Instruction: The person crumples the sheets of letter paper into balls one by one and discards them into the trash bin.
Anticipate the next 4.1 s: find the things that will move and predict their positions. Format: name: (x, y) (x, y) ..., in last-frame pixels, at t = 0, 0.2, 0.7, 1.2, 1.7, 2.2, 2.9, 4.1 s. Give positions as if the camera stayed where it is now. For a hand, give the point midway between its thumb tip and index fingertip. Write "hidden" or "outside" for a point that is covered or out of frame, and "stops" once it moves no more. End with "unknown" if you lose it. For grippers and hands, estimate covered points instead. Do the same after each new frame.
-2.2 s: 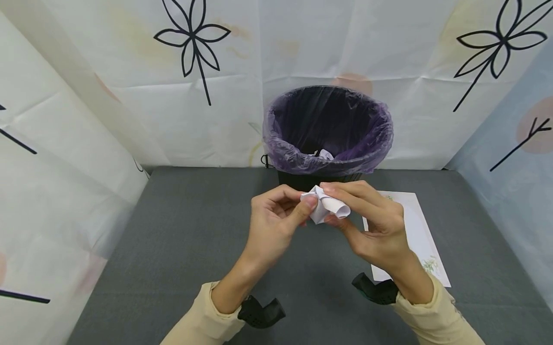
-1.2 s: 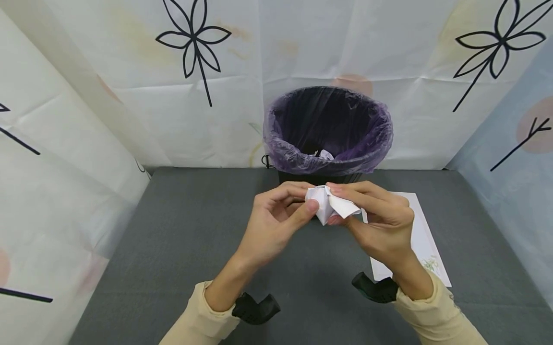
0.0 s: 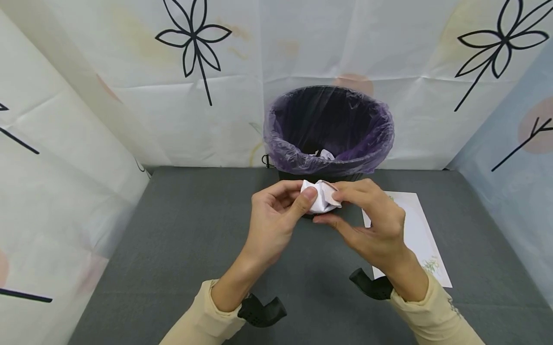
crumpled white paper ball: (321, 196) (322, 197) (322, 202) (324, 201) (322, 202) (318, 205) (321, 212) (325, 197)
left hand: (314, 191) (315, 192) (317, 193) (315, 192) (316, 190) (316, 195) (320, 207) (323, 197)

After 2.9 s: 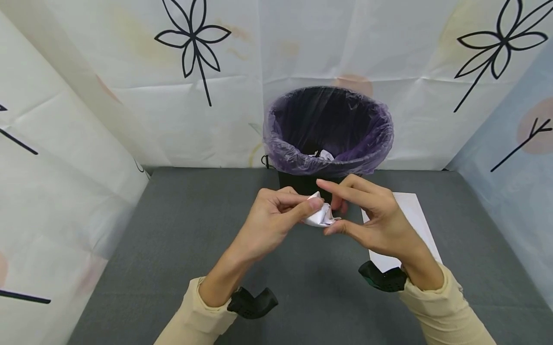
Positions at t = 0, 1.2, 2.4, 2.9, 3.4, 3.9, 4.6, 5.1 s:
crumpled white paper ball: (321, 213) (325, 198) (324, 194) (329, 193) (331, 188) (328, 169) (338, 74) (338, 56)
left hand: (320, 208) (322, 198) (322, 194) (327, 196) (322, 192) (318, 172) (329, 75) (333, 57)
right hand: (322, 211) (334, 205) (329, 194) (340, 200) (338, 188) (331, 168) (340, 80) (341, 62)

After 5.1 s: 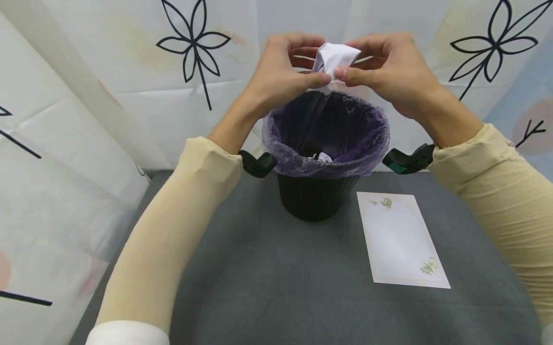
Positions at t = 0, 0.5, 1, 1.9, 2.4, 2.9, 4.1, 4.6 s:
left hand: (328, 61) (319, 75) (307, 96) (291, 177) (310, 207) (331, 232) (366, 251) (375, 252)
right hand: (336, 66) (336, 72) (353, 90) (361, 184) (368, 204) (389, 214) (413, 223) (412, 222)

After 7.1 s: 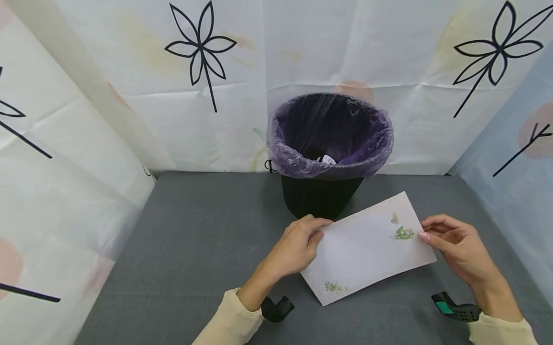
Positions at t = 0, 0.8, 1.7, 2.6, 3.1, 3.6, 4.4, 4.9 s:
floral letter paper sheet: (368, 248) (336, 248) (321, 236) (324, 227) (326, 210) (327, 210) (330, 212) (324, 207)
left hand: (328, 231) (294, 217) (270, 208) (265, 210) (256, 198) (268, 201) (287, 204) (282, 195)
right hand: (422, 233) (386, 216) (373, 198) (380, 212) (399, 217) unknown

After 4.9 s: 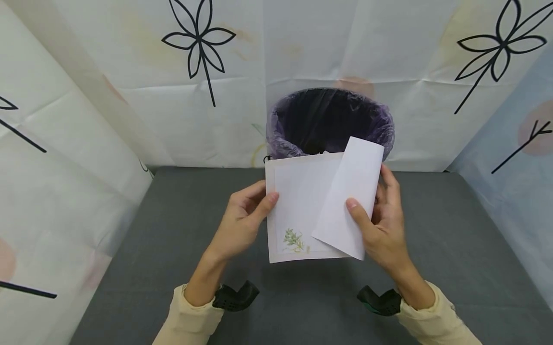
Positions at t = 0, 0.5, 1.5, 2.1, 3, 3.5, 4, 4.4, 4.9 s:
floral letter paper sheet: (325, 204) (334, 204) (331, 202) (327, 204) (325, 207) (326, 207) (328, 210) (325, 208) (327, 215)
left hand: (282, 192) (300, 197) (316, 199) (321, 201) (328, 200) (327, 203) (327, 201) (321, 201) (320, 203)
right hand: (365, 181) (360, 181) (358, 176) (349, 176) (346, 177) (345, 179) (347, 174) (344, 177) (343, 186)

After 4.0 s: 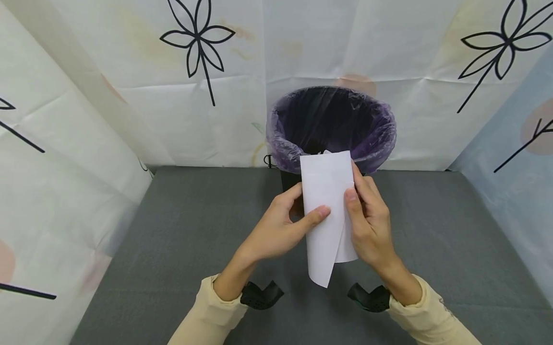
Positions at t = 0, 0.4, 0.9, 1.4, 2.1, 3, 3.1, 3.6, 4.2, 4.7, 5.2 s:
floral letter paper sheet: (328, 211) (325, 209) (327, 217) (338, 214) (326, 202) (325, 199) (324, 199) (337, 191) (344, 179) (333, 172) (315, 170)
left hand: (327, 202) (322, 201) (321, 204) (320, 222) (308, 209) (313, 206) (312, 205) (316, 220) (323, 211) (323, 205) (322, 205)
right hand: (348, 175) (345, 178) (344, 187) (356, 182) (359, 207) (329, 212) (330, 212) (341, 199) (338, 199) (337, 213) (332, 220)

